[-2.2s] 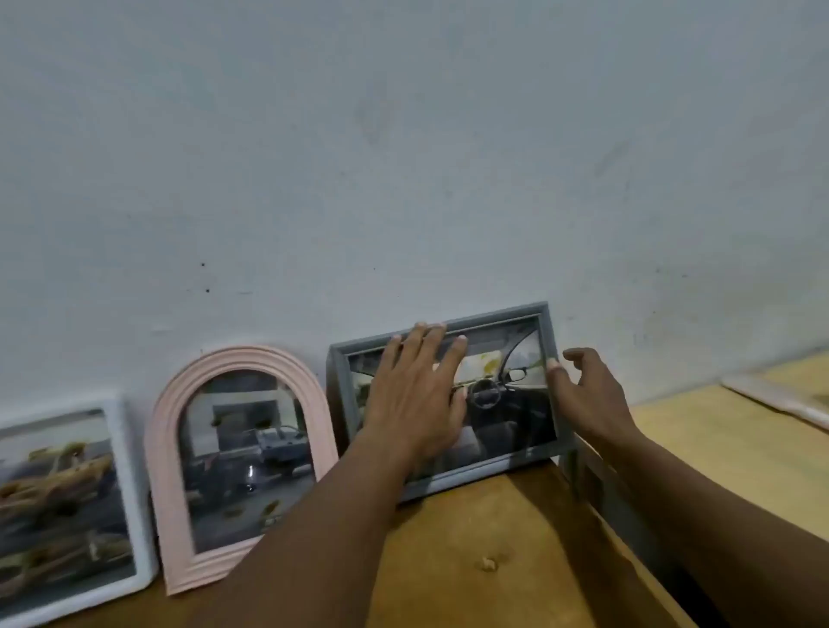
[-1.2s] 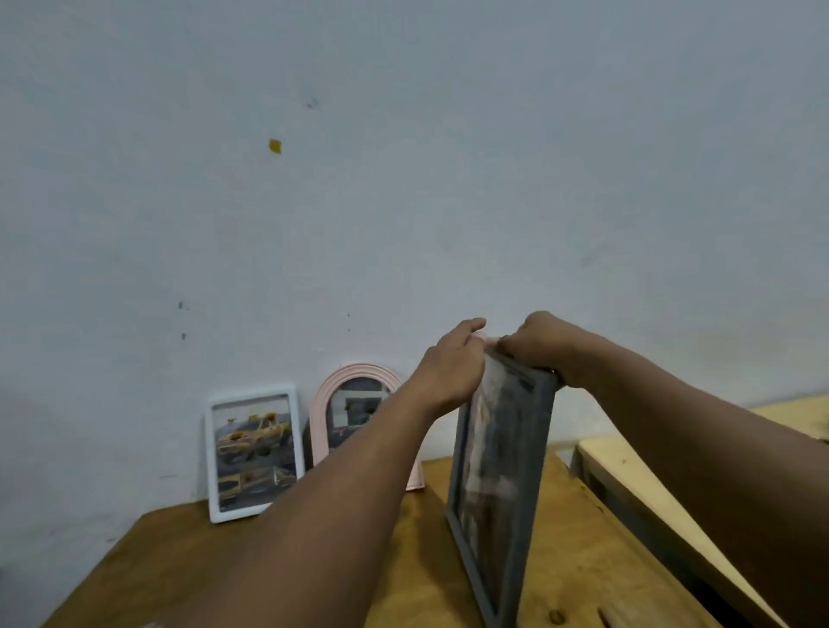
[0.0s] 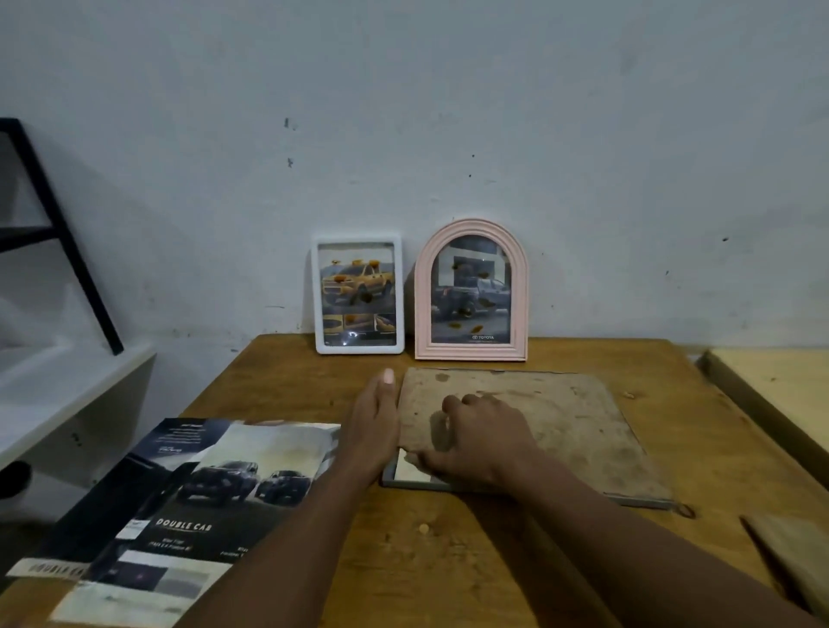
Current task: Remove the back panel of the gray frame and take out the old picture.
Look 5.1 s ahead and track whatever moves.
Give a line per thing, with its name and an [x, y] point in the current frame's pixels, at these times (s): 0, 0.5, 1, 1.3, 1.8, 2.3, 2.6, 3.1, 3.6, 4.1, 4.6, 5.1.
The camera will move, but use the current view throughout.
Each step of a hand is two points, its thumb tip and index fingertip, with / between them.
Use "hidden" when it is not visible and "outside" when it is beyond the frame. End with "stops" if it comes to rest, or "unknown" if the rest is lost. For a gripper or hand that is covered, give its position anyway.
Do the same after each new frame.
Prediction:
gray picture frame: [518, 440] [514, 421] [518, 418] [517, 420] [518, 410] [462, 422] stops
brown cardboard back panel: [525, 430] [523, 415] [529, 411] [525, 404] [486, 307] [492, 366] [526, 393] [533, 553] [512, 557] stops
old picture (car interior / purple truck ad): [412, 469] [430, 459] [447, 450] [447, 450] [447, 450] [447, 450] [447, 450] [447, 450] [520, 427] [475, 409] [492, 395] [695, 414]
left hand: [388, 369]/[407, 387] [395, 378]/[384, 362] [397, 383]/[380, 360] [409, 412]/[399, 370] [407, 387]/[398, 359] [431, 329]/[422, 288] [416, 351]/[415, 315] [418, 543]/[398, 496] [434, 435]/[417, 404] [417, 419]/[404, 399] [438, 413]/[422, 382] [651, 452]/[632, 436]
right hand: [410, 451]/[447, 413] [410, 428]/[442, 432] [426, 414]/[433, 410] [422, 400]/[431, 400] [490, 320]/[494, 327] [500, 343]/[507, 335] [603, 368]/[621, 351] [625, 548]/[633, 524] [600, 441]/[612, 429] [532, 427]/[568, 402] [557, 388]/[547, 361] [783, 418]/[774, 397]

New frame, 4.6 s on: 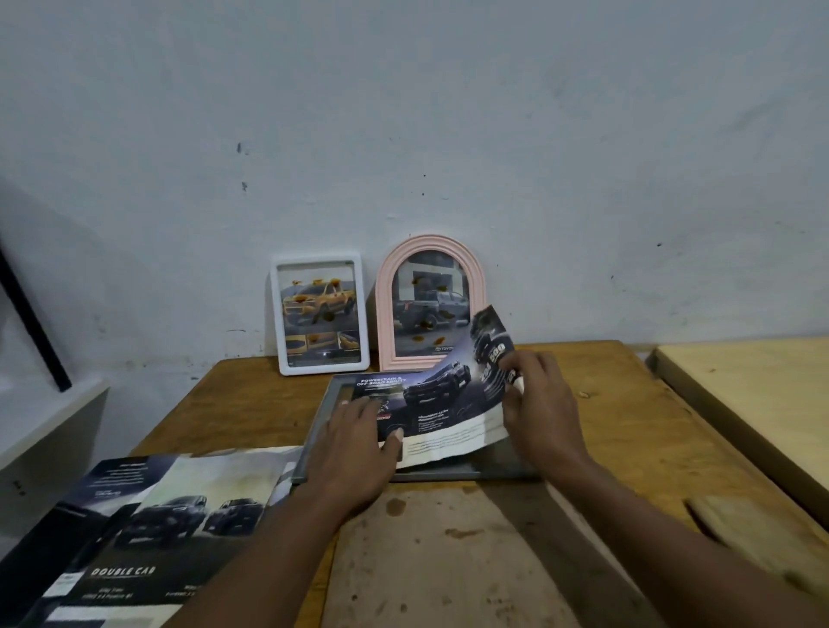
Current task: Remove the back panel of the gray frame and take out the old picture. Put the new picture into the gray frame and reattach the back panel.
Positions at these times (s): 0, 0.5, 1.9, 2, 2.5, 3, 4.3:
old picture (car interior / purple truck ad): [443, 401] [620, 410] [626, 412] stops
new picture (Hilux Travo truck): [71, 518] [71, 518] [71, 518] [71, 518] [121, 508] [321, 426] [415, 428]
left hand: [400, 425]/[384, 396] [600, 445]/[584, 432] [220, 507]/[199, 471] [212, 509]/[189, 479] [242, 529]/[176, 456] [267, 494]/[219, 435] [361, 430]/[342, 418]
right hand: [511, 391]/[499, 366] [714, 404]/[705, 385] [271, 496]/[272, 450] [269, 494]/[268, 450] [245, 434]/[233, 411] [381, 358]/[359, 340] [454, 408]/[460, 394]

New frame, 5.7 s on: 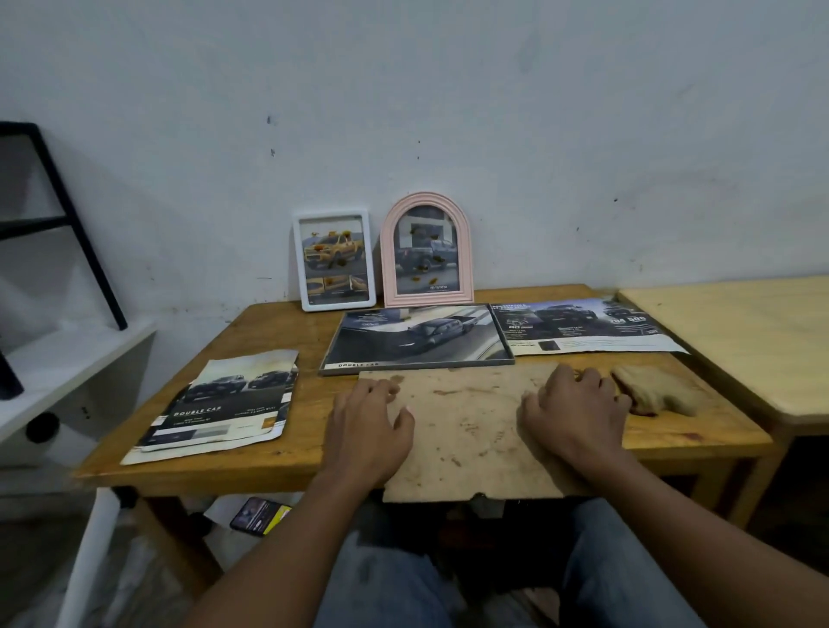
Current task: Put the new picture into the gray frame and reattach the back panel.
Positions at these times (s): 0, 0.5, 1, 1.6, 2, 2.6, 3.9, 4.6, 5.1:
gray picture frame: [417, 339] [417, 339] [417, 339] [417, 339] [417, 339] [417, 339] [429, 314] [466, 236] [393, 274]
brown cardboard back panel: [477, 431] [432, 367] [422, 348] [423, 351] [421, 355] [424, 357] [435, 332] [460, 263] hidden
new picture (Hilux Travo truck): [417, 337] [417, 337] [417, 337] [417, 337] [417, 337] [417, 337] [363, 350] [377, 306] [389, 267]
left hand: [407, 405]/[398, 386] [378, 348]/[373, 337] [380, 326]/[375, 310] [381, 326]/[370, 312] [394, 325]/[378, 307] [406, 327]/[381, 309] [391, 320]/[379, 319] [438, 162]/[454, 181] [332, 225]/[344, 204]
right hand: [530, 392]/[560, 386] [485, 333]/[497, 328] [457, 312]/[471, 309] [450, 314]/[461, 307] [434, 316]/[439, 313] [438, 318]/[447, 305] [502, 284]/[505, 285] [481, 128]/[484, 119] [419, 247]/[429, 235]

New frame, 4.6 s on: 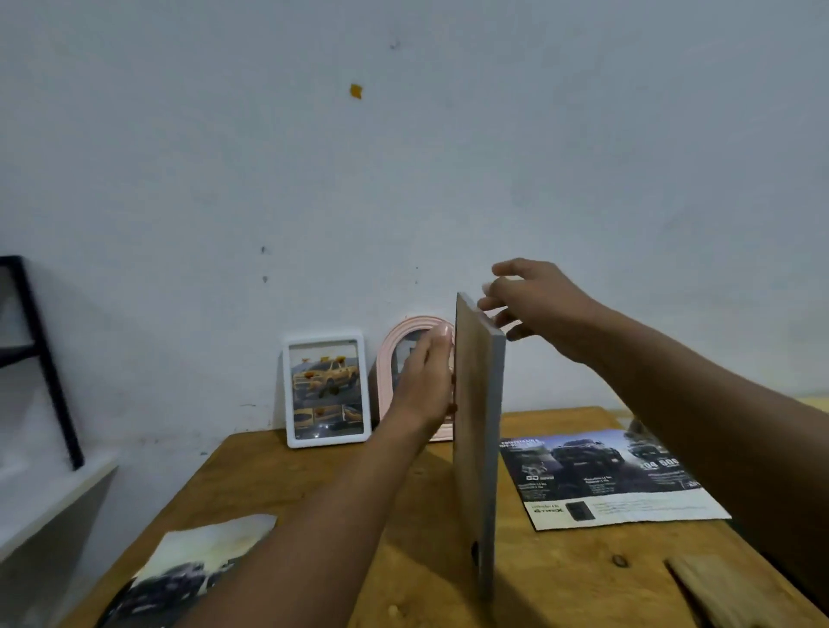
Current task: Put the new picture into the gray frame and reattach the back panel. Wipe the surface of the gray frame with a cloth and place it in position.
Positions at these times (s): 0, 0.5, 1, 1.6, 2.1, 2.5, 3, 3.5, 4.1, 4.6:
gray picture frame: [482, 434] [393, 472] [406, 543] [413, 553] [413, 553] [413, 553] [393, 536] [403, 542] [415, 546] [408, 547]
new picture (Hilux Travo truck): [372, 506] [390, 464] [406, 542] [413, 553] [413, 553] [413, 553] [392, 536] [397, 543] [415, 546] [404, 547]
tan cloth: [732, 593] [732, 593] [732, 593] [674, 590] [621, 515] [491, 478] [354, 531] [417, 498] [391, 544] [417, 515]
left hand: [442, 321]/[459, 332] [319, 389]/[335, 360] [360, 538]/[330, 504] [595, 590]/[568, 512] [547, 518]/[534, 468] [347, 487]/[339, 454] [320, 513]/[300, 462] [336, 509]/[319, 470] [338, 493]/[321, 486] [327, 493]/[311, 483]
right hand: [487, 287]/[489, 270] [421, 406]/[431, 385] [493, 517]/[504, 480] [644, 559]/[640, 520] [631, 498]/[612, 499] [468, 464]/[460, 469] [343, 533]/[326, 519] [420, 517]/[396, 502] [377, 538]/[396, 544] [418, 537]/[394, 530]

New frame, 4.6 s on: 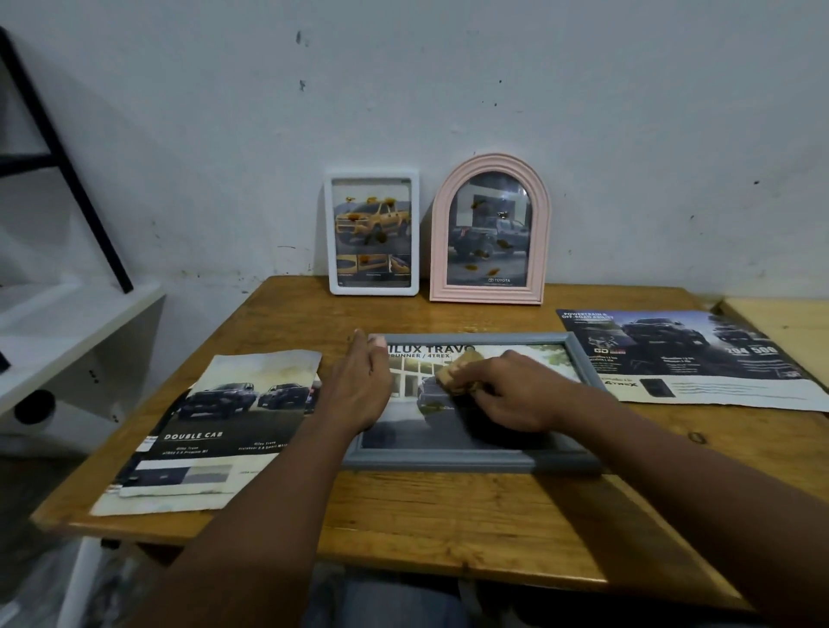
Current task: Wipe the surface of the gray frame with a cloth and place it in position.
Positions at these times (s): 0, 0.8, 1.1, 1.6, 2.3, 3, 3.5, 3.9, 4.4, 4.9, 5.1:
gray picture frame: [477, 398] [491, 401] [483, 401] [493, 403] [490, 405] [494, 394] [490, 398] [491, 407] [508, 409] [485, 405] [483, 404]
new picture (Hilux Travo truck): [473, 398] [491, 399] [479, 400] [493, 402] [491, 404] [494, 394] [488, 395] [488, 404] [508, 406] [482, 402] [480, 403]
tan cloth: [460, 373] [396, 398] [520, 397] [376, 440] [582, 436] [603, 317] [592, 351] [634, 441] [533, 463] [544, 480] [458, 462]
left hand: [378, 338]/[359, 328] [370, 320]/[384, 341] [379, 339]/[386, 349] [377, 335]/[385, 351] [405, 355]/[379, 341] [541, 379]/[521, 336] [542, 385]/[517, 346] [535, 381]/[511, 347] [505, 332]/[501, 337] [538, 458]/[531, 407] [448, 448]/[446, 400]
right hand: [475, 391]/[447, 382] [395, 416]/[396, 430] [526, 416]/[509, 412] [369, 440]/[378, 460] [597, 465]/[568, 446] [614, 324]/[601, 322] [591, 384]/[572, 369] [616, 499]/[599, 457] [541, 447]/[515, 405] [547, 382]/[556, 371] [542, 386]/[555, 367]

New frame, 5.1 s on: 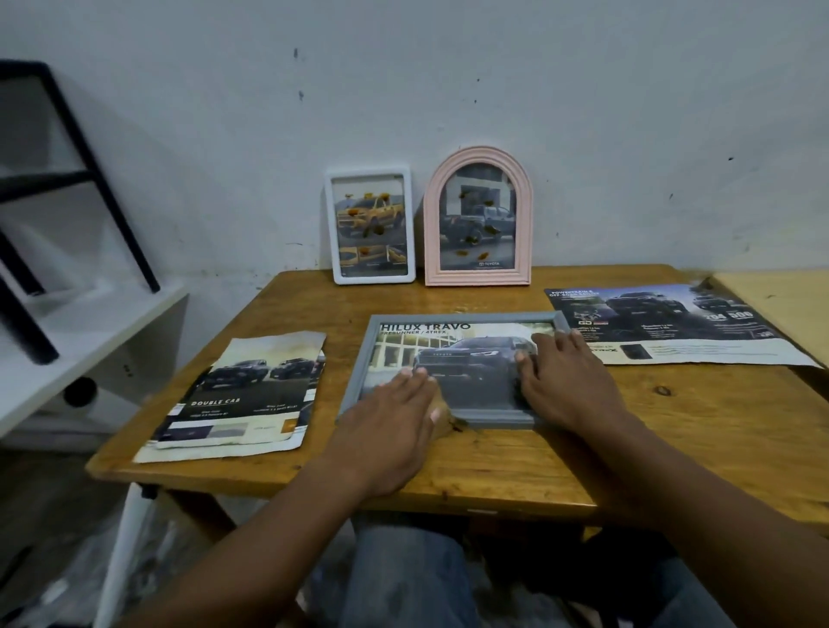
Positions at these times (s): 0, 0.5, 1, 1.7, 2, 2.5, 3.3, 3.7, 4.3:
gray picture frame: [464, 368] [466, 369] [466, 373] [471, 374] [468, 374] [473, 371] [470, 364] [466, 360] [480, 285]
new picture (Hilux Travo truck): [461, 366] [460, 367] [460, 370] [468, 375] [466, 374] [473, 370] [470, 363] [466, 357] [480, 285]
tan cloth: [440, 414] [380, 376] [395, 322] [385, 324] [436, 327] [568, 313] [649, 425] stops
left hand: [435, 407]/[435, 369] [365, 371]/[360, 344] [394, 322]/[376, 300] [375, 325]/[357, 303] [396, 332]/[382, 302] [399, 333]/[381, 306] [404, 347]/[383, 335] [402, 331]/[380, 320] [402, 290]/[371, 250]
right hand: [522, 355]/[537, 340] [509, 357]/[532, 354] [504, 362]/[526, 352] [393, 327]/[377, 307] [438, 325]/[430, 313] [588, 312]/[578, 322] [563, 356]/[568, 329] [542, 340]/[564, 321] [576, 286]/[595, 260]

